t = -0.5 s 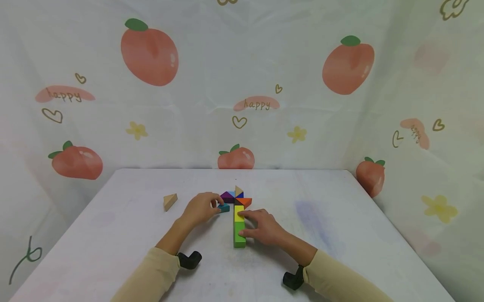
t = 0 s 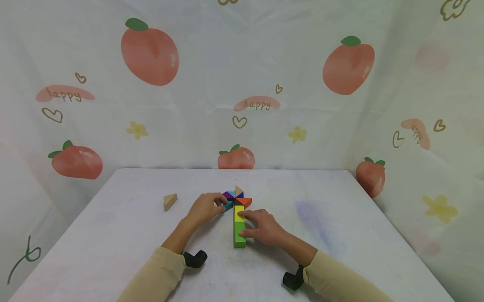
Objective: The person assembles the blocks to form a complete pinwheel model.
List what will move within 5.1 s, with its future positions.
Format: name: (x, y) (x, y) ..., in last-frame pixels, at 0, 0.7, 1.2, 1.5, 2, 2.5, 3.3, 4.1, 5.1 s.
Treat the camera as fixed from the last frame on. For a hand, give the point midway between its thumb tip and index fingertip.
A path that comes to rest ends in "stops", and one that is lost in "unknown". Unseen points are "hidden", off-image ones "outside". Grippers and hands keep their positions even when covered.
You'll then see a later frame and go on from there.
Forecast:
left hand: (223, 208) (225, 205) (226, 205) (224, 202) (211, 192) (190, 189) (171, 192) (168, 195) (175, 196)

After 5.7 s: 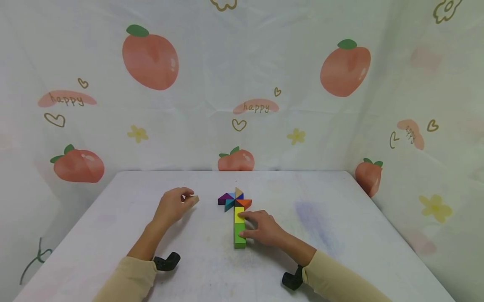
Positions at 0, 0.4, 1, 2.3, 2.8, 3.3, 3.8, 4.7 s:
plain wooden triangular block: (192, 200) (204, 202) (220, 209) (226, 215) (229, 214) (231, 212) stops
left hand: (190, 198) (202, 201) (220, 210) (224, 222) (228, 218) (230, 216) (230, 214) (218, 206)

